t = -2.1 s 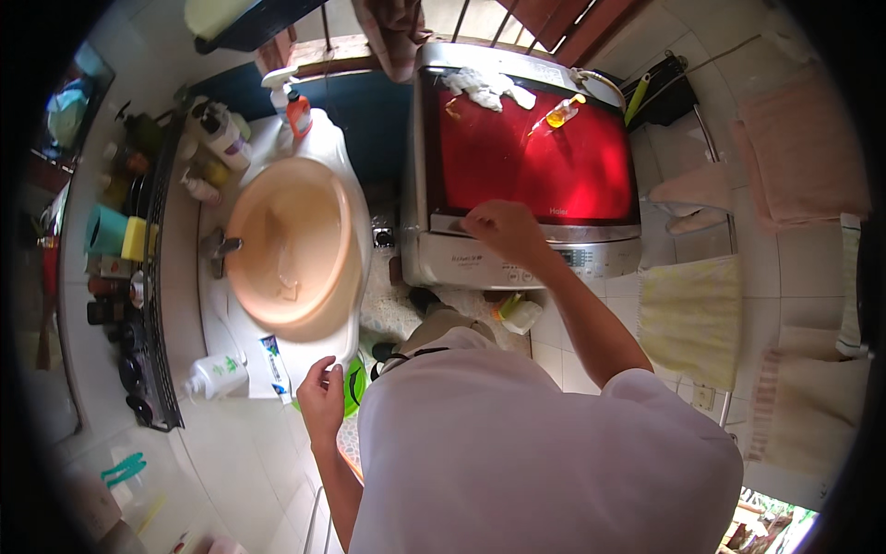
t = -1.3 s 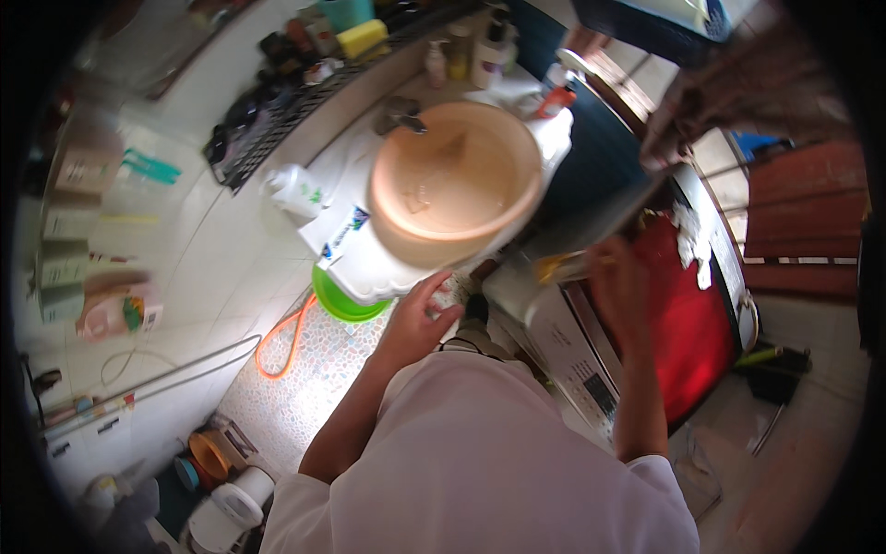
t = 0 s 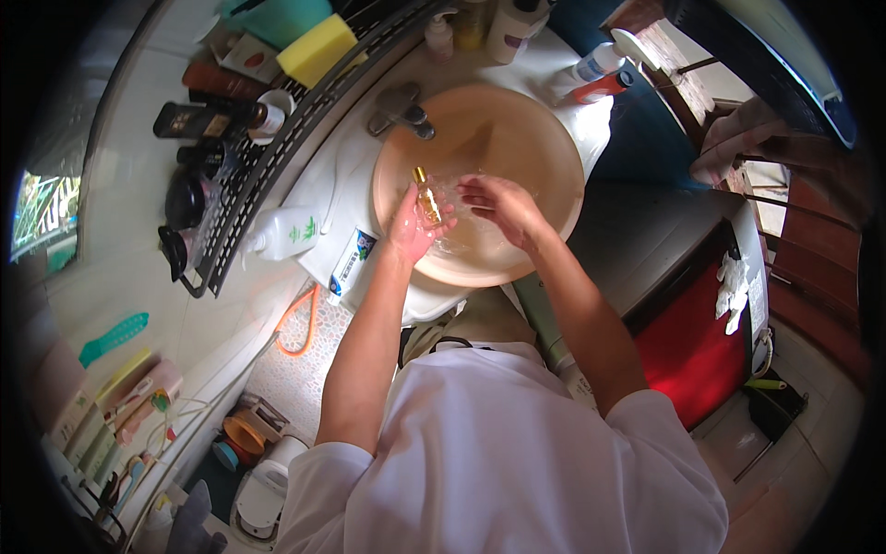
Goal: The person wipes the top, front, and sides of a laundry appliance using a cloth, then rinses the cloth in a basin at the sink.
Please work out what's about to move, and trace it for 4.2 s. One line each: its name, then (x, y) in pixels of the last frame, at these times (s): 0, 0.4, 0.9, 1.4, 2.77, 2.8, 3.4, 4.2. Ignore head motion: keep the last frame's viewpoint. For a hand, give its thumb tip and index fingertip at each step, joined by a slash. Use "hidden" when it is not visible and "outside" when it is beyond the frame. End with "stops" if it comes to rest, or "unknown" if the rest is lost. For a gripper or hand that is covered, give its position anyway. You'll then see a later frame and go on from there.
small clear bottle of yellow oil with gold cap: (428, 201) (431, 216) (435, 214) (395, 264) (403, 304) (407, 298) (392, 299) (87, 426)
left hand: (412, 184)/(433, 181) (433, 205)/(437, 194) (454, 215)/(458, 193) (439, 231)/(437, 209) (420, 272)/(413, 250) (416, 266)/(410, 244) (409, 305)/(392, 286) unknown
right hand: (481, 178)/(461, 181) (461, 167)/(446, 178) (448, 198)/(453, 183) (431, 214)/(431, 204) (437, 229)/(420, 233) (443, 225)/(425, 227) (421, 212)/(418, 229) (458, 209)/(464, 230)

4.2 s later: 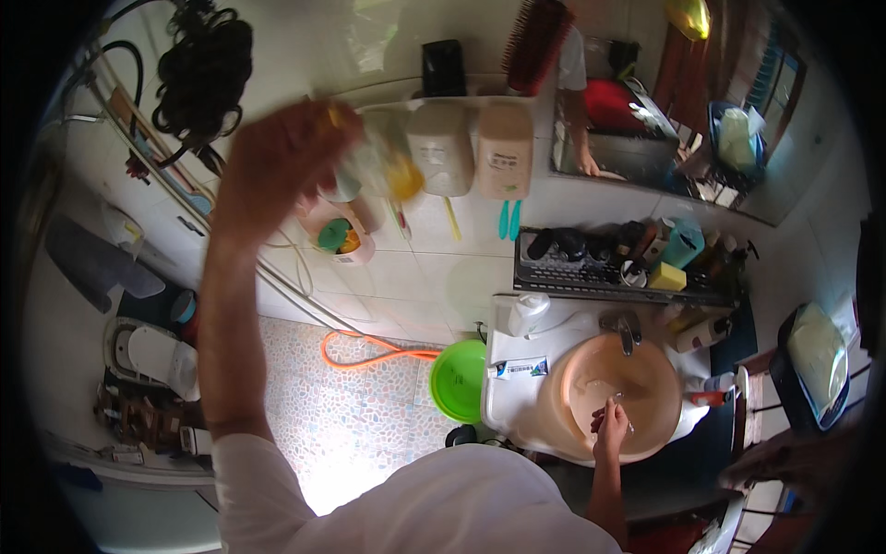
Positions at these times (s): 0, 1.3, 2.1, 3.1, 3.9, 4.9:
small clear bottle of yellow oil with gold cap: (381, 157) hidden hidden (362, 95) stops
black hair ties: hidden hidden hidden hidden (631, 247) (485, 28)
left hand: (353, 127)/(356, 134) (372, 101)/(369, 99) (510, 385)/(515, 378) (515, 434)/(511, 432) (507, 437)/(505, 437) (498, 437)/(491, 438)
right hand: (612, 398)/(603, 412) (604, 405)/(594, 419) (609, 371)/(608, 372) (613, 271)/(616, 267) (626, 257)/(625, 251) (498, 5)/(502, 3)

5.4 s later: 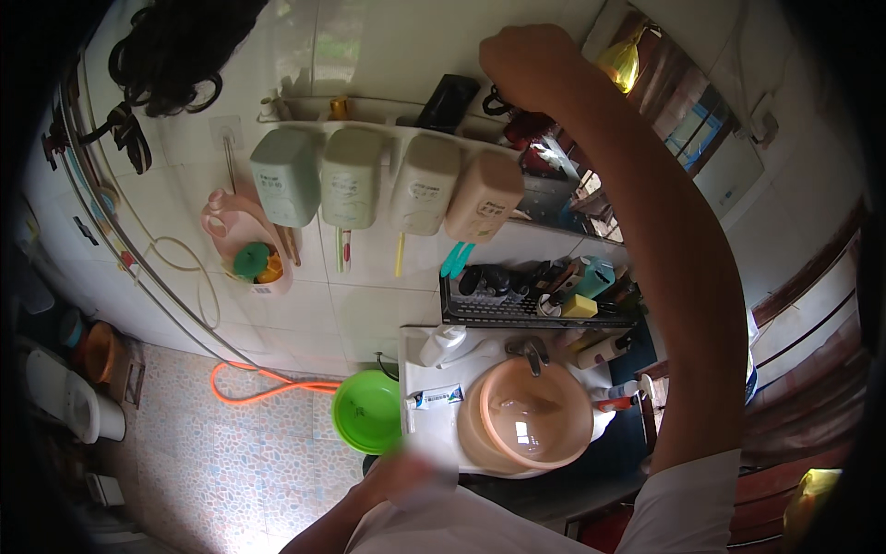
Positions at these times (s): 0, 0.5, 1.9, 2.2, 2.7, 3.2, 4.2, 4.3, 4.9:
black hair ties: (497, 101) (488, 119) hidden hidden hidden hidden hidden hidden hidden
small dark glass jar: (515, 284) (515, 284) (515, 284) (515, 284) (519, 289) (524, 289) (544, 303) stops
small dark bottle in white holder: (542, 303) (542, 303) (542, 303) (542, 301) (541, 301) (542, 306) (565, 307) stops
left hand: (434, 469)/(428, 470) (433, 472)/(422, 473) (463, 445)/(462, 435) (507, 333)/(507, 323) (508, 293)/(503, 294) (509, 295)/(504, 298) (525, 310)/(526, 303) (522, 310)/(523, 302) (527, 320)/(527, 303)
right hand: (517, 75)/(515, 71) (511, 97)/(502, 84) (537, 394)/(536, 392) (558, 305)/(560, 305) (543, 321)/(544, 317) (543, 320)/(547, 325) (568, 321)/(572, 310) (580, 319)/(582, 304) (570, 331)/(570, 315)

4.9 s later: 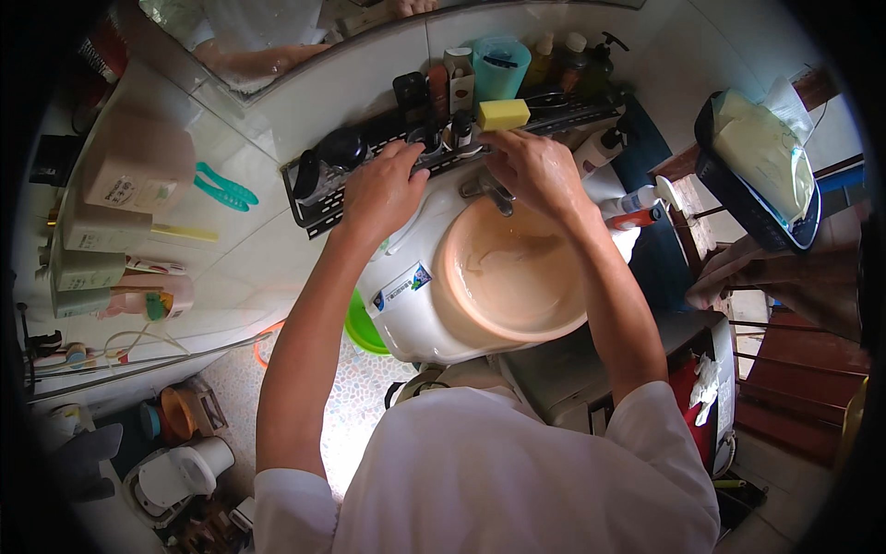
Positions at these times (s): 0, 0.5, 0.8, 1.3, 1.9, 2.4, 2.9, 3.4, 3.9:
yellow sponge: (503, 114) (503, 114) (503, 114) (503, 114) (503, 114) (503, 114) (503, 111) (521, 111) (521, 111)
round black dish: hidden hidden hidden (592, 70) (384, 134) (394, 137) stops
left hand: (423, 171)/(418, 147) (424, 199)/(415, 165) (371, 251)/(367, 228) (369, 158)/(379, 138) (347, 307)/(340, 282) (377, 276)/(373, 243) (483, 194)/(489, 155) (482, 177)/(476, 133) (473, 177)/(463, 163)
right hand: (495, 160)/(486, 136) (569, 116)/(546, 76) (574, 108)/(549, 70) (603, 101)/(606, 58) (384, 157)/(410, 120) (506, 175)/(507, 154) (522, 125)/(519, 109) (528, 158)/(532, 133) (479, 113)/(486, 108)

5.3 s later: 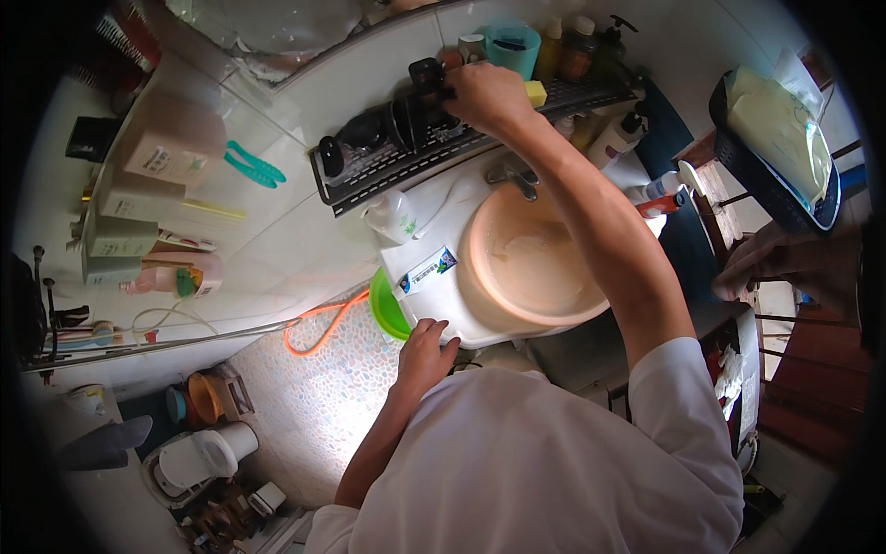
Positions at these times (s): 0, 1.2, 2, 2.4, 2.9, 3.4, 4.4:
small thin wet cloth: hidden (507, 240) hidden hidden (553, 222) stops
yellow sponge: (534, 93) (534, 93) (534, 93) (534, 93) (534, 93) (534, 93) (508, 95)
teal plastic cup: (511, 48) (511, 48) (511, 48) (511, 48) (529, 46) stops
black rectangular bottle: (428, 80) (428, 80) (428, 80) (428, 80) (428, 80) (422, 81) (449, 75)
small white carton: (472, 48) (472, 48) (472, 48) (472, 48) (472, 48) (466, 54) (491, 62)
left hand: (454, 340)/(444, 324) (498, 231)/(508, 243) (532, 233)/(536, 240) (470, 204)/(472, 196) (405, 106)/(385, 85) (424, 92)/(413, 70) (412, 122)/(389, 115)
right hand: (452, 101)/(454, 91) (500, 253)/(505, 241) (545, 216)/(555, 210) (538, 84)/(558, 56) (520, 62)/(556, 23) (485, 67)/(480, 64) (522, 96)/(523, 100)

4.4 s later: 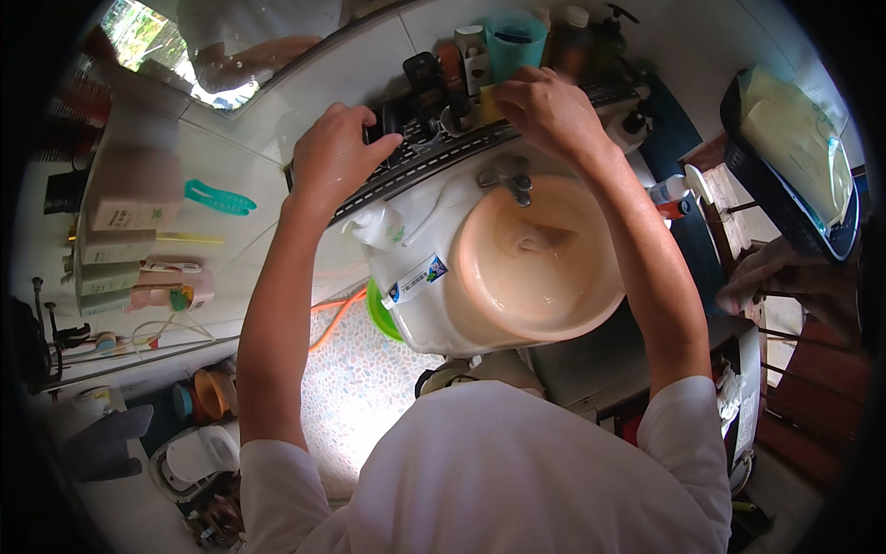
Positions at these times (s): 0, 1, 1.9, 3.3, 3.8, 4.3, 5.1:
small thin wet cloth: (530, 241) hidden (538, 245) (507, 256) (504, 253) (501, 250) hidden
left hand: (387, 135)/(365, 126) (375, 112)/(366, 99) (370, 147)/(366, 125) (497, 248)/(497, 265) (507, 241)/(527, 240) (498, 231)/(509, 243) (501, 211)/(519, 219)
right hand: (508, 101)/(511, 105) (496, 205)/(488, 192) (531, 274)/(535, 245) (509, 266)/(516, 260) (499, 242)/(502, 250) (496, 259)/(498, 244) (512, 216)/(503, 229)

